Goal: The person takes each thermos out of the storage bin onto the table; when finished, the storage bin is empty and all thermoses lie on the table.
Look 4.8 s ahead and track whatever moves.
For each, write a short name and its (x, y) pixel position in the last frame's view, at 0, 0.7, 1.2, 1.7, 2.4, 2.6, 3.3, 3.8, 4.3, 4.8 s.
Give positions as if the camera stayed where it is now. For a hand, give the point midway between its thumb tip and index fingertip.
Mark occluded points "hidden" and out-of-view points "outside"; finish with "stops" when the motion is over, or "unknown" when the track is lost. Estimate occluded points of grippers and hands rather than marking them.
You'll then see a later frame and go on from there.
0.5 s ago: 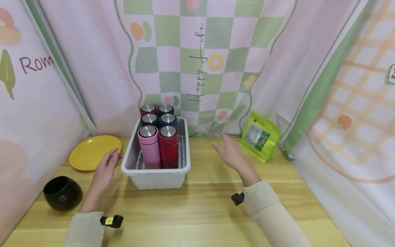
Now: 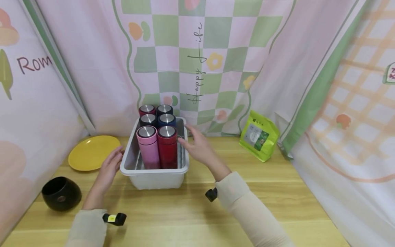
red thermos: (168, 148) (168, 147) (168, 148) (169, 146) (173, 135) (175, 128) (221, 108) (231, 123) (233, 126) (234, 131)
right hand: (190, 131) (174, 133) (174, 134) (175, 131) (182, 109) (187, 100) (238, 80) (247, 101) (247, 108) (247, 112)

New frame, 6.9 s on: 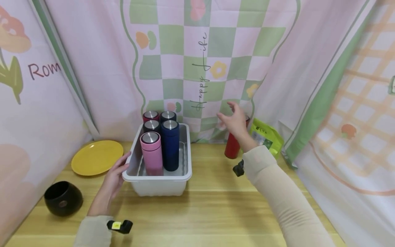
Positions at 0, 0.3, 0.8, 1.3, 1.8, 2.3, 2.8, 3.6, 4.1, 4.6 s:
pink thermos: (152, 154) (152, 154) (152, 154) (152, 154) (152, 155) (152, 155) (152, 156) (151, 153) (157, 146) (169, 133)
right hand: (231, 108) (215, 109) (190, 116) (169, 126) (160, 136) (156, 139) (155, 141) (155, 135) (162, 120) (176, 102)

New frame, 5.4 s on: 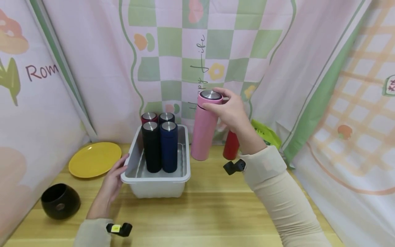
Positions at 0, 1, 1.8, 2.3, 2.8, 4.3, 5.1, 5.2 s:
pink thermos: (205, 127) (217, 136) stops
right hand: (216, 96) (228, 114) (227, 120) (227, 120) (228, 120) (208, 111) (183, 120) (181, 121)

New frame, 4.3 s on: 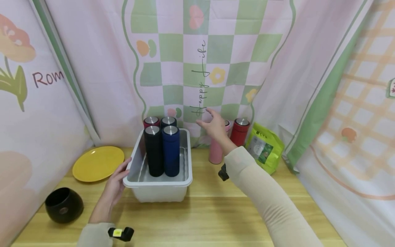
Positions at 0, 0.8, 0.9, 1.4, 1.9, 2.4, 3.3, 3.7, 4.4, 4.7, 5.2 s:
navy blue thermos: (172, 152) (172, 152) (172, 152) (172, 151) (171, 151) (171, 152) (175, 144) (176, 134) (191, 118) (200, 116) (205, 125)
right hand: (210, 114) (185, 123) (182, 125) (178, 130) (177, 132) (177, 133) (182, 121) (187, 109) (206, 91) (214, 90) (217, 102)

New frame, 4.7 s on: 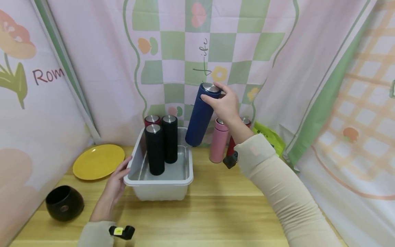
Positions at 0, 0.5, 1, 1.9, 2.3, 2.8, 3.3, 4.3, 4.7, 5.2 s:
navy blue thermos: (202, 115) (206, 124) (203, 134) (200, 141) (200, 140) (201, 140) (202, 136) stops
right hand: (216, 89) (218, 101) (213, 112) (211, 121) (210, 121) (210, 121) (208, 116) (179, 114) (169, 119) (161, 127)

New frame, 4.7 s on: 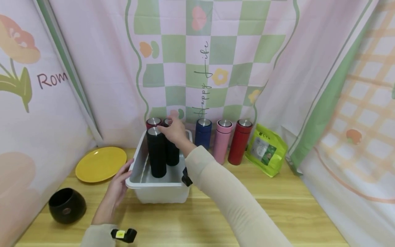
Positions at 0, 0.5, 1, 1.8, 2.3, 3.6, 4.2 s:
black thermos: (156, 152) (157, 153) (156, 152) (157, 151) (161, 141) (209, 125) (234, 141)
right hand: (170, 121) (162, 129) (161, 132) (162, 127) (167, 116) (221, 96) (248, 116)

